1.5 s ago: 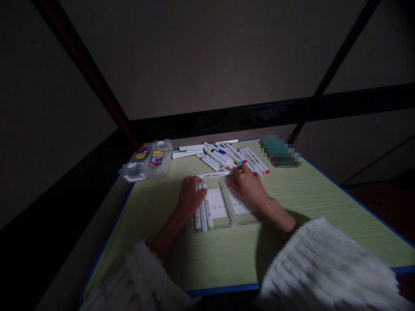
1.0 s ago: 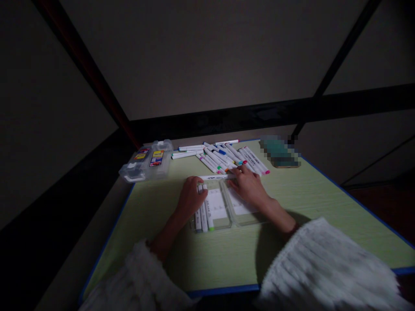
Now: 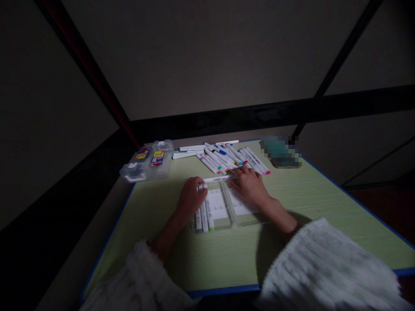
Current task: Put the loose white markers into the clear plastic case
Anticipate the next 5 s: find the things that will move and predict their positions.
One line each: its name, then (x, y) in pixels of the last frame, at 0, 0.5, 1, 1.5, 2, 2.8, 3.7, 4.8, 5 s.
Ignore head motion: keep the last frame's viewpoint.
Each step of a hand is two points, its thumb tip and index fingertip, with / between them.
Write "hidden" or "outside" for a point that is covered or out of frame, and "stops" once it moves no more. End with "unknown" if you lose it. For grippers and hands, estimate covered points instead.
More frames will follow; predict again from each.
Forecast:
white marker with green cap: (220, 178) (220, 178) (220, 179) (221, 179) (222, 179) (223, 179) (258, 144) (264, 162) (264, 162)
right hand: (231, 181)/(232, 171) (231, 181)/(232, 172) (230, 181)/(231, 172) (230, 180)/(230, 175) (227, 178)/(233, 173) (228, 178)/(233, 173) (266, 159)/(263, 150) (270, 171)/(262, 163) (271, 171)/(261, 163)

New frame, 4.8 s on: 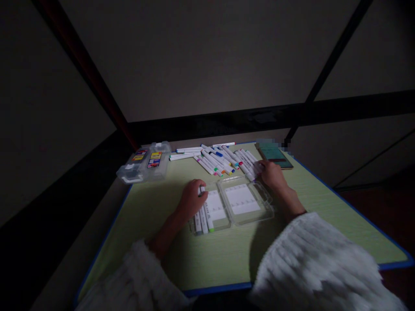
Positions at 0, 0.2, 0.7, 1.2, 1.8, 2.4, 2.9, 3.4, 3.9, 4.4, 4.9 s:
white marker with black cap: hidden hidden hidden hidden hidden (177, 168) (172, 168) (180, 168) (183, 172) (195, 169) (218, 169)
bunch of white markers with colored caps: (212, 164) (212, 164) (212, 164) (212, 164) (207, 165) (198, 167) (196, 170) (208, 167) (213, 169) (208, 170) (208, 170)
left hand: (204, 193)/(206, 188) (204, 193)/(206, 188) (204, 192)/(206, 189) (203, 193)/(205, 189) (203, 194)/(205, 190) (202, 193)/(204, 190) (191, 185)/(193, 179) (192, 177)/(196, 177) (191, 176)/(193, 173) (186, 173)/(183, 166) (203, 176)/(202, 175)
right hand: (265, 171)/(257, 164) (266, 171)/(257, 163) (262, 168)/(254, 161) (224, 167)/(221, 160) (202, 171)/(204, 158) (204, 179)/(197, 169) (206, 180)/(196, 172) (194, 176)/(191, 175) (194, 176)/(195, 175) (205, 165)/(202, 164) (236, 161)/(240, 155)

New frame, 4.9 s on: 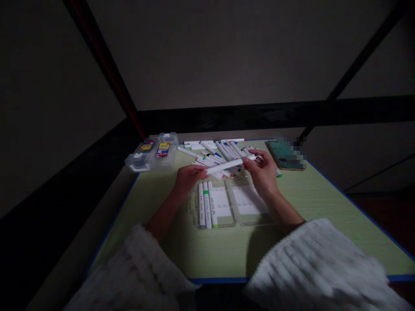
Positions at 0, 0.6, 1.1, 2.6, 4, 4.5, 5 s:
white marker with black cap: (224, 166) (233, 175) (235, 180) (227, 199) (224, 201) stops
left hand: (208, 172)/(207, 171) (223, 194)/(223, 180) (234, 205)/(235, 183) (225, 229)/(229, 215) (212, 201)/(225, 198) stops
right hand: (244, 159)/(249, 152) (245, 158)/(249, 155) (235, 161)/(234, 156) (220, 183)/(220, 174) (220, 183)/(217, 178) stops

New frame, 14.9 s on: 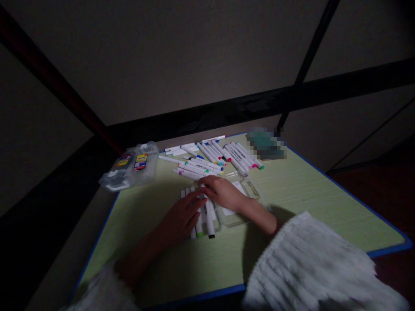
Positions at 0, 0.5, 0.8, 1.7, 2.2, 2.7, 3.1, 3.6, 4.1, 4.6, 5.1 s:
white marker with black cap: (208, 210) (208, 210) (208, 210) (209, 209) (202, 197) (182, 176) (187, 174) (235, 163) (247, 155) stops
left hand: (198, 213)/(208, 201) (198, 217)/(209, 209) (203, 230)/(213, 222) (205, 232)/(216, 223) (199, 218)/(208, 206) (195, 213)/(203, 195) (196, 213)/(204, 197) (197, 215)/(205, 205) (197, 216)/(205, 210) stops
right hand: (203, 188)/(198, 187) (202, 188)/(198, 184) (202, 189)/(198, 185) (202, 189)/(195, 186) (195, 190)/(187, 178) (195, 210)/(181, 186) (204, 189)/(190, 182) (241, 165)/(229, 159) (252, 160)/(246, 156) (255, 161)/(247, 150) (256, 161)/(249, 152)

